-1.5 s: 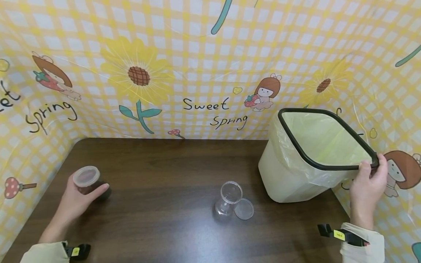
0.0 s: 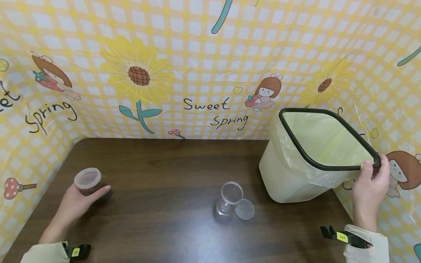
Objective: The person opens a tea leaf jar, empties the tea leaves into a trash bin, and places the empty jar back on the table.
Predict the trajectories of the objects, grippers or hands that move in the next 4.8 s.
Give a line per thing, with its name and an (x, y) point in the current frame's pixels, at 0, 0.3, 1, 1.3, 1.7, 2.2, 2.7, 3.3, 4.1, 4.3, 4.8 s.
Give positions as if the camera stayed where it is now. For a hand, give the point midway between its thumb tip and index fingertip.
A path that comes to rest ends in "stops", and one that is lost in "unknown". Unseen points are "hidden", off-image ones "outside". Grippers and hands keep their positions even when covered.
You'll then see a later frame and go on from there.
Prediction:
clear jar with tea leaves: (95, 188) (98, 189) (102, 190) (104, 190) (106, 189) (108, 188) (112, 187) (116, 185) (129, 180) (133, 179) (151, 181)
translucent round tea jar lid: (87, 178) (91, 179) (98, 177) (101, 176) (105, 175) (108, 174) (115, 174) (119, 172) (133, 167) (138, 166) (156, 170)
left hand: (100, 182) (101, 183) (107, 182) (108, 182) (111, 182) (113, 182) (117, 182) (122, 182) (131, 181) (135, 180) (152, 183)
right hand: (364, 156) (367, 157) (370, 158) (371, 160) (376, 163) (377, 166) (376, 167) (369, 164) (325, 161) (313, 163) (287, 169)

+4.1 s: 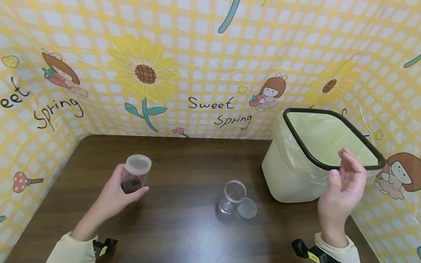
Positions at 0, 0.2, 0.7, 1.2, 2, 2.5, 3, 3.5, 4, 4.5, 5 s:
clear jar with tea leaves: (134, 177) (138, 175) (155, 178) (166, 178) (181, 181) (186, 181) (192, 182) (200, 185) (203, 188) stops
translucent round tea jar lid: (138, 164) (143, 163) (161, 167) (174, 168) (190, 171) (196, 171) (201, 172) (210, 176) (216, 179) stops
left hand: (136, 177) (140, 176) (156, 179) (168, 180) (182, 184) (187, 184) (190, 188) (194, 189) (197, 191) stops
right hand: (329, 161) (317, 163) (291, 168) (263, 170) (240, 170) (233, 170) (227, 169) (214, 170) (205, 173) (203, 176) (203, 179)

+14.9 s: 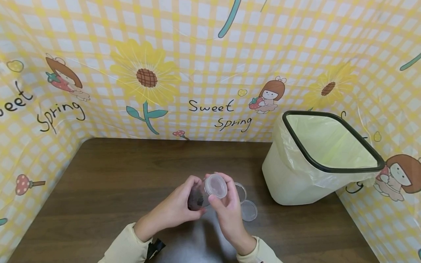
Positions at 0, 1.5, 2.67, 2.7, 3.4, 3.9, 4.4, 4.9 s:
clear jar with tea leaves: (202, 194) (202, 194) (202, 194) (202, 194) (202, 195) (200, 194) (197, 192) (191, 191)
translucent round tea jar lid: (216, 186) (216, 186) (217, 186) (216, 186) (221, 183) (233, 178) (241, 178) (256, 180)
left hand: (198, 197) (197, 197) (198, 198) (198, 198) (197, 198) (195, 196) (191, 196) (186, 195)
right hand: (204, 183) (205, 181) (205, 182) (205, 182) (210, 179) (226, 172) (232, 176) (246, 178)

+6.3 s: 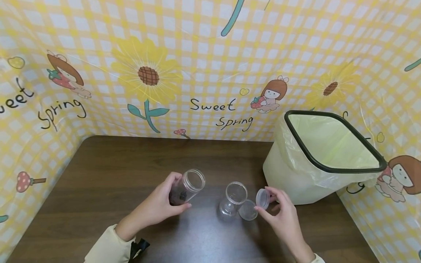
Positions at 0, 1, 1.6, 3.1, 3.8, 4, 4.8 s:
translucent round tea jar lid: (262, 199) (263, 219) (263, 222) (264, 225) stops
right hand: (252, 197) (251, 219) (251, 222) (251, 220) (256, 203) (258, 199) (269, 188)

